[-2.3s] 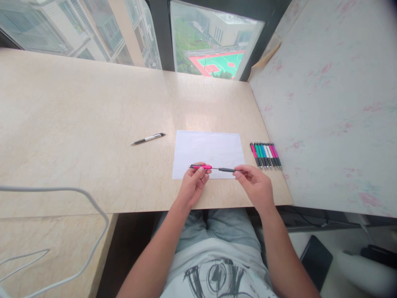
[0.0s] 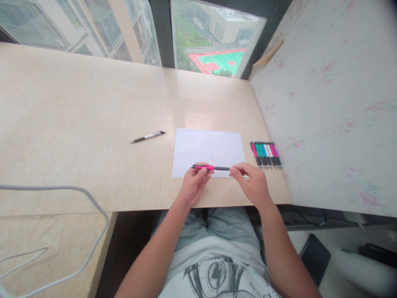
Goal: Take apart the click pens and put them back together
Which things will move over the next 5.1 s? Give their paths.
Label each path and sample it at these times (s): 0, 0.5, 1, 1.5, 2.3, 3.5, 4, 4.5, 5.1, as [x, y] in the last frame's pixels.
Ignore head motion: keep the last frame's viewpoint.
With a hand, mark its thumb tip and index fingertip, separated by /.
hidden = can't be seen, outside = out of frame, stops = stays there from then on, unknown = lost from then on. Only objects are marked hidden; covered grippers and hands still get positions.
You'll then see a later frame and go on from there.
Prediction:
pink click pen: [208, 167] [210, 169] [212, 169] [212, 170] [211, 171] [255, 172] stops
black pen grip section: [222, 169] [223, 171] [225, 172] [223, 171] [222, 177] [241, 178] [242, 177] [244, 176] [249, 174]
left hand: [208, 169]/[207, 166] [209, 170]/[208, 167] [210, 171]/[210, 168] [211, 170]/[210, 167] [210, 170]/[211, 168] [207, 167]/[216, 170] [208, 167]/[215, 170] [211, 170]/[216, 170] [192, 167]/[194, 159]
right hand: [232, 169]/[230, 174] [231, 170]/[232, 182] [234, 168]/[234, 182] [230, 170]/[230, 177] [227, 174]/[231, 190] [278, 159]/[269, 176] [282, 159]/[269, 175] [281, 157]/[272, 174] [268, 155]/[267, 150]

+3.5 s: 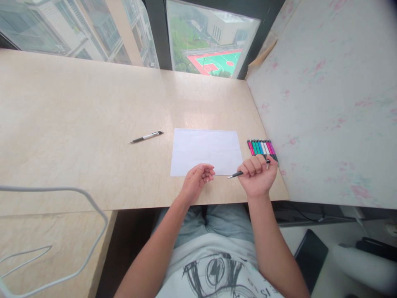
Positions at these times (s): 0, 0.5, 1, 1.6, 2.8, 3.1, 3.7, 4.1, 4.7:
pink click pen: [251, 169] [251, 169] [253, 168] [253, 167] [191, 132] [191, 135] [187, 135] stops
black pen grip section: [236, 175] [238, 174] [240, 173] [245, 171] hidden hidden hidden hidden hidden
left hand: [204, 165]/[213, 168] [205, 164]/[212, 168] [208, 167]/[213, 168] [190, 165]/[191, 158] [185, 161]/[183, 151] [187, 164]/[185, 156] stops
right hand: [271, 155]/[264, 172] [275, 155]/[264, 172] [274, 154]/[267, 171] [263, 151]/[262, 147] [180, 128]/[183, 136] [181, 131]/[186, 140] stops

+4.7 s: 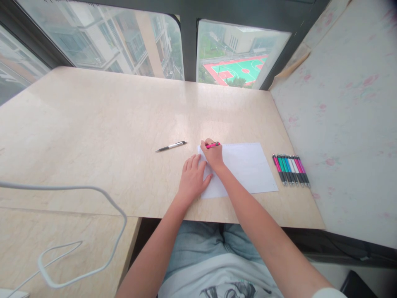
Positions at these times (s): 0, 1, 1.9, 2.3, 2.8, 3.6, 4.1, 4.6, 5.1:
pink click pen: [212, 145] [255, 171] [266, 180] [270, 184] [276, 179] [274, 164] stops
black pen grip section: hidden [245, 182] [268, 197] [269, 199] [271, 189] hidden hidden hidden hidden
right hand: [203, 141]/[208, 149] [245, 166]/[244, 164] [263, 178]/[262, 165] [267, 178]/[266, 169] [274, 179]/[279, 164] [275, 167]/[276, 163] [277, 169]/[276, 167] [275, 167]/[277, 170] [277, 167]/[279, 170]

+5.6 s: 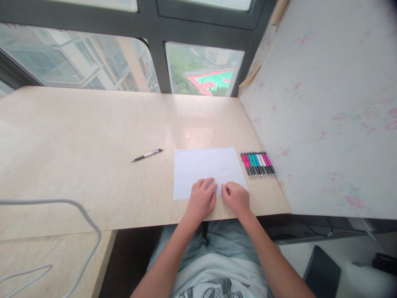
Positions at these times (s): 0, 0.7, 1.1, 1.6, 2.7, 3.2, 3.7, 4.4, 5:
white click pen: [150, 154] [150, 154] [150, 154] [150, 154] [195, 180] [208, 190] [216, 194] [213, 193] [211, 185]
black pen grip section: [139, 158] [139, 158] [139, 158] [139, 158] [207, 186] [222, 192] [230, 192] [226, 194] [224, 182]
left hand: [214, 194]/[218, 188] [214, 193]/[218, 187] [214, 192]/[218, 187] [176, 170]/[178, 161] [198, 181]/[193, 176] [214, 194]/[209, 190] [215, 194]/[218, 192] [211, 189]/[214, 193] [208, 183]/[210, 186]
right hand: [224, 185]/[227, 193] [224, 184]/[226, 192] [224, 184]/[227, 193] [228, 186]/[231, 198] [231, 186]/[230, 196] [229, 191]/[227, 200] [237, 187]/[232, 199] [233, 191]/[232, 203] [229, 186]/[227, 181]

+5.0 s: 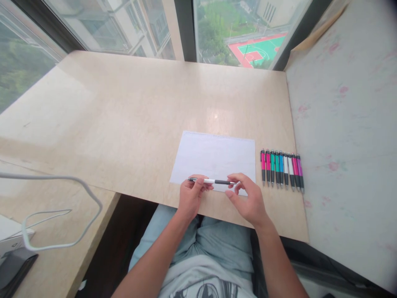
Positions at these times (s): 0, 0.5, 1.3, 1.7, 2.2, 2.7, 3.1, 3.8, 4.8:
white click pen: [207, 180] [207, 182] [206, 178] [204, 175] [202, 172] [202, 171] [201, 171] [191, 164] [188, 161]
black pen grip section: [223, 182] [222, 184] [220, 183] [219, 180] [218, 175] [217, 174] [217, 174] [203, 159] [230, 152]
left hand: [203, 178]/[207, 181] [205, 180]/[209, 181] [201, 173]/[206, 177] [200, 170]/[206, 176] [196, 166]/[203, 171] [197, 167]/[203, 171] [197, 168]/[203, 171] [187, 163]/[193, 163] [184, 161]/[188, 160]
right hand: [228, 190]/[227, 182] [230, 183]/[230, 184] [231, 178]/[227, 190] [227, 178]/[229, 178] [231, 175]/[227, 188] [225, 176]/[225, 173] [227, 177]/[226, 175] [216, 159]/[216, 155] [235, 156]/[237, 155]

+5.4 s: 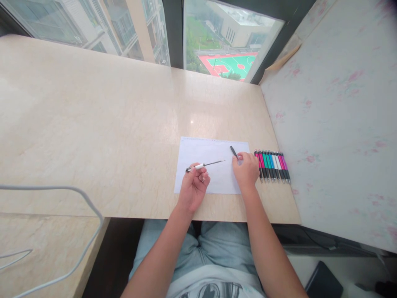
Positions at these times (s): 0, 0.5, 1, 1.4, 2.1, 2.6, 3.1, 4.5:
white click pen: [198, 166] [199, 166] [200, 166] [200, 167] [200, 167] [205, 168] [209, 171] [205, 168]
left hand: [196, 167]/[198, 167] [196, 168]/[198, 166] [196, 168]/[198, 167] [196, 168]/[198, 167] [197, 167]/[199, 167] [203, 170]/[205, 168] [215, 175]/[213, 171] [210, 171]/[207, 167]
right hand: [236, 157]/[237, 156] [236, 158]/[236, 158] [231, 156]/[234, 156] [232, 156]/[233, 157] [232, 153]/[235, 153] [240, 164]/[229, 163] [227, 182]/[223, 181] [224, 175]/[218, 177]

